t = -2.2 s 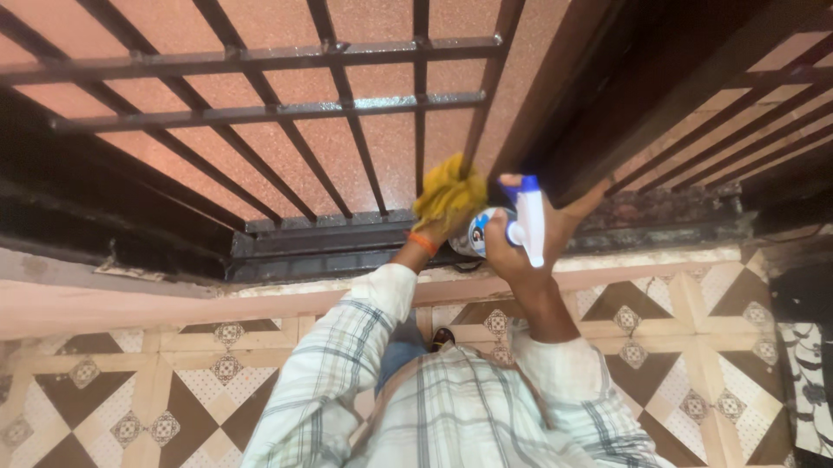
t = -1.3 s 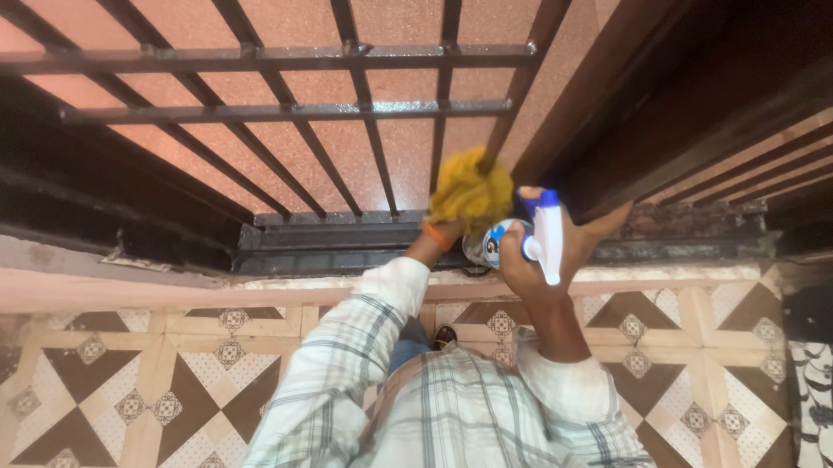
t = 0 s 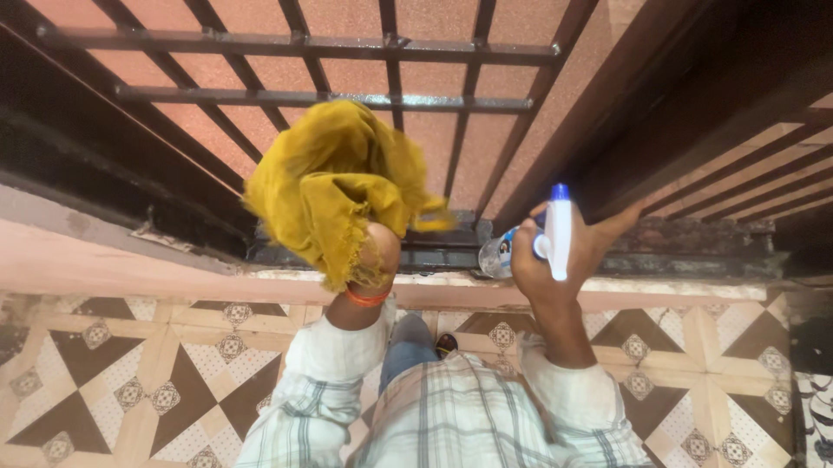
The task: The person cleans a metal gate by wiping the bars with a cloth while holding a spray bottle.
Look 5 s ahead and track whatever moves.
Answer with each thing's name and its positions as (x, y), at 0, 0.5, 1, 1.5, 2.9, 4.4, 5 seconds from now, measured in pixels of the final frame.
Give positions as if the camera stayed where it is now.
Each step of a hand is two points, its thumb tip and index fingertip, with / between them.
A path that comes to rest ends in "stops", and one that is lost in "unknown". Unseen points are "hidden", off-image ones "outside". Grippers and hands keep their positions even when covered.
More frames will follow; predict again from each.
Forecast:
yellow cloth: (338, 182) (499, 182) (484, 191) (477, 209) (460, 173) (528, 205) (569, 173)
spray bottle with white and blue trigger: (534, 242) (545, 243) (533, 243) (533, 245) (489, 268) (566, 303) (557, 300)
left hand: (360, 199)/(350, 161) (535, 174)/(534, 145) (523, 164)/(516, 167) (509, 184)/(506, 187) (485, 188)/(485, 168) (537, 216)/(535, 211) (578, 187)/(576, 180)
right hand: (528, 223)/(532, 218) (525, 227)/(535, 208) (525, 228)/(532, 201) (527, 228)/(536, 200) (474, 244)/(492, 217) (572, 287)/(574, 244) (562, 288)/(563, 253)

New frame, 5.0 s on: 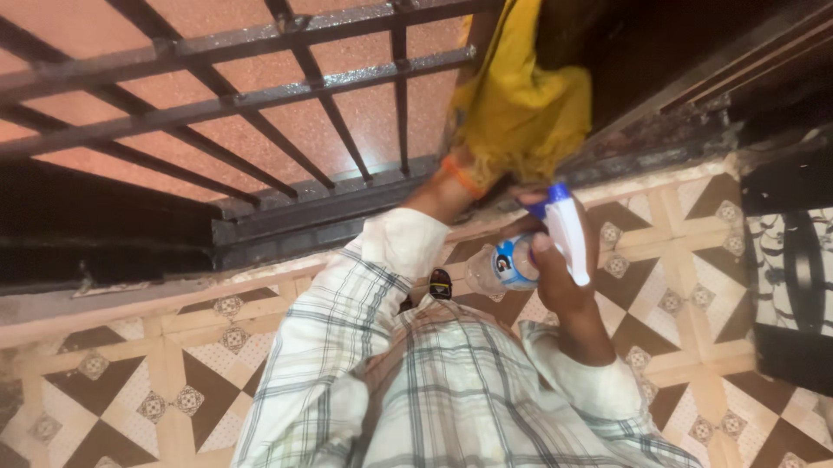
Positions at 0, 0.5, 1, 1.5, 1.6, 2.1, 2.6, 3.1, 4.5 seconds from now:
yellow cloth: (521, 104) (467, 171) (499, 126) (461, 187) (460, 188) (501, 131) (461, 192) (509, 186) (513, 145)
spray bottle with white and blue trigger: (535, 251) (538, 263) (536, 259) (552, 272) (555, 276) (557, 232) (556, 226) (591, 218) (610, 233)
left hand: (533, 118)/(529, 111) (499, 170)/(497, 164) (528, 129)/(524, 122) (495, 178)/(492, 172) (495, 182)/(492, 175) (539, 140)/(536, 130) (499, 185)/(496, 176) (557, 174)/(549, 163) (566, 140)/(555, 120)
right hand: (537, 240)/(532, 199) (537, 251)/(529, 214) (530, 249)/(522, 213) (544, 261)/(538, 231) (548, 264)/(544, 233) (571, 227)/(564, 189) (573, 219)/(565, 184) (588, 216)/(569, 188) (609, 224)/(585, 191)

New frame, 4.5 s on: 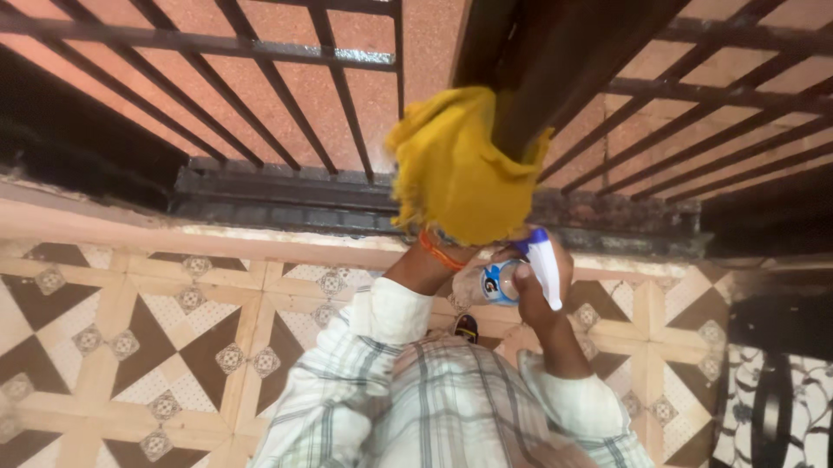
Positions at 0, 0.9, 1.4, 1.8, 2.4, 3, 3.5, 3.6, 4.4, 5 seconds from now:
yellow cloth: (463, 169) (447, 192) (441, 222) (444, 227) (448, 193) (440, 243) (443, 183) (452, 196) (467, 170) (484, 218)
spray bottle with white and blue trigger: (521, 276) (542, 201) (536, 218) (526, 220) (532, 231) (530, 227) (541, 211) (542, 214) (539, 205) (543, 206)
left hand: (513, 179)/(509, 157) (501, 193)/(496, 161) (480, 195)/(467, 171) (488, 200)/(471, 175) (511, 173)/(484, 149) (482, 221)/(447, 193) (527, 187)/(500, 145) (517, 189)/(489, 152) (543, 165)/(517, 126) (524, 178)/(497, 155)
right hand: (517, 264)/(514, 230) (535, 185)/(527, 163) (533, 202)/(532, 173) (522, 206)/(523, 179) (522, 215)/(527, 184) (525, 213)/(531, 180) (529, 200)/(536, 166) stops

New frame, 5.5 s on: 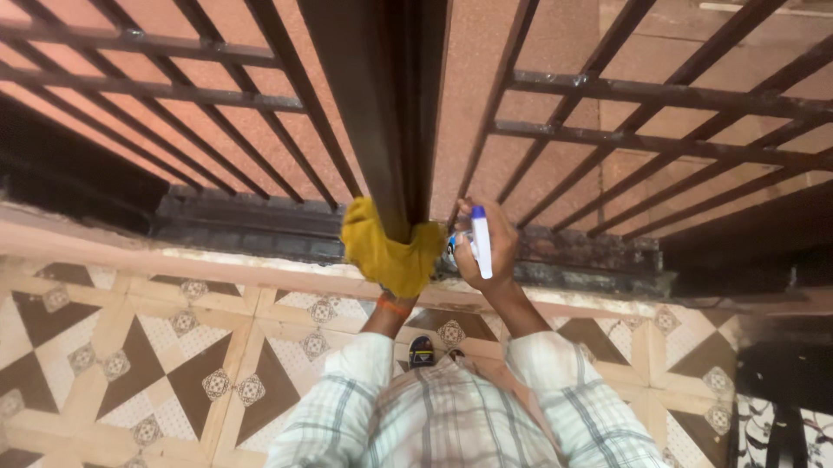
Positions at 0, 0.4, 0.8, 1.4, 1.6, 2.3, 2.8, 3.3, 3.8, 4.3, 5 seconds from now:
yellow cloth: (392, 252) (393, 236) (390, 229) (392, 244) (377, 179) (398, 273) (382, 227) (400, 284) (383, 170) (414, 233) (489, 167)
spray bottle with white and blue trigger: (472, 243) (469, 246) (469, 243) (469, 251) (474, 257) (470, 259) (468, 253) (468, 261) (485, 270) (491, 268) (529, 245)
left hand: (432, 222)/(410, 202) (422, 224)/(394, 197) (436, 224)/(411, 195) (422, 214)/(370, 189) (447, 182)/(398, 136) (425, 240)/(385, 219) (427, 220)/(400, 187) (426, 256)/(387, 232) (431, 230)/(423, 204) (448, 240)/(449, 209) (483, 149)/(485, 122)
right hand: (463, 235)/(469, 201) (460, 235)/(465, 203) (456, 233)/(464, 204) (456, 244)/(459, 214) (457, 243)/(466, 212) (457, 249)/(462, 220) (457, 242)/(462, 211) (459, 246)/(465, 214) (480, 259)/(485, 228) (490, 258)/(490, 233) (529, 232)/(527, 200)

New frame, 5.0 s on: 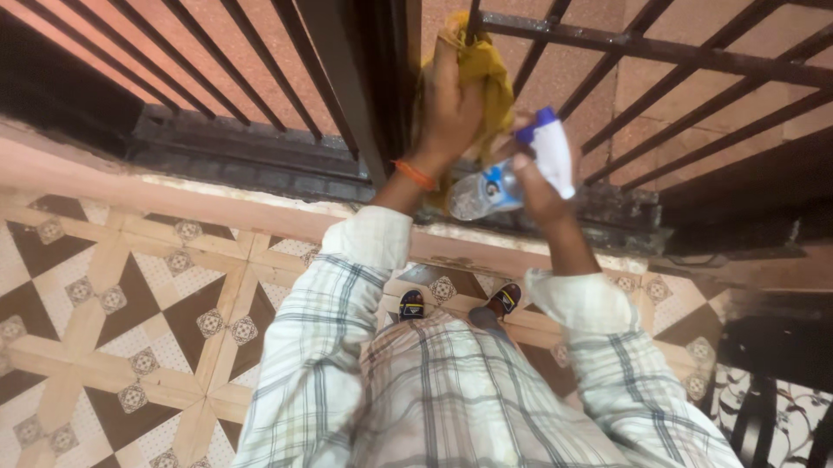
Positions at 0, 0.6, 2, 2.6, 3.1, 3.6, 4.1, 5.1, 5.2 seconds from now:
yellow cloth: (479, 85) (454, 144) (459, 133) (463, 122) (461, 139) (473, 94) (452, 152) (495, 147) (491, 148)
spray bottle with white and blue trigger: (515, 175) (511, 213) (562, 181) (538, 174) (528, 163) (529, 164) (528, 164) (531, 180) (529, 182)
left hand: (473, 63)/(478, 29) (456, 147)/(446, 119) (455, 118)/(453, 112) (465, 123)/(464, 103) (460, 141)/(456, 123) (468, 92)/(471, 71) (455, 153)/(453, 135) (502, 138)/(503, 128) (502, 140)/(501, 132)
right hand: (516, 160)/(517, 126) (517, 197)/(514, 165) (553, 170)/(555, 141) (537, 162)/(542, 134) (523, 147)/(532, 123) (522, 150)/(532, 127) (521, 151)/(532, 126) (521, 167)/(532, 143) (522, 167)/(531, 145)

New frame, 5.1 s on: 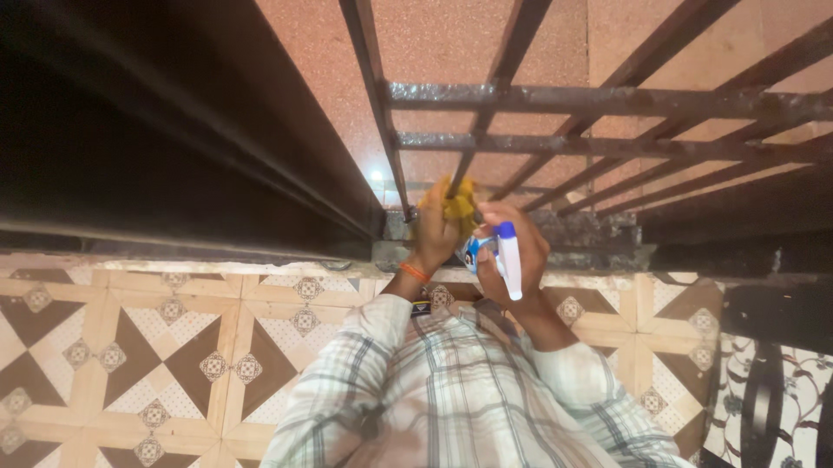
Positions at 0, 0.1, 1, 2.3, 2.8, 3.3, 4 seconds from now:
yellow cloth: (457, 203) (453, 202) (455, 201) (474, 164) (457, 210) (537, 183) (494, 200)
spray bottle with white and blue trigger: (493, 256) (492, 257) (494, 243) (495, 248) (496, 261) (559, 254) (543, 237)
left hand: (463, 195)/(462, 180) (462, 195)/(462, 183) (465, 195)/(462, 184) (477, 168)/(485, 154) (460, 198)/(461, 186) (527, 207)/(522, 155) (508, 206)/(504, 178)
right hand: (481, 245)/(490, 213) (482, 246)/(489, 215) (482, 230)/(489, 197) (485, 237)/(497, 195) (488, 248)/(495, 217) (529, 219)/(545, 194) (536, 223)/(547, 190)

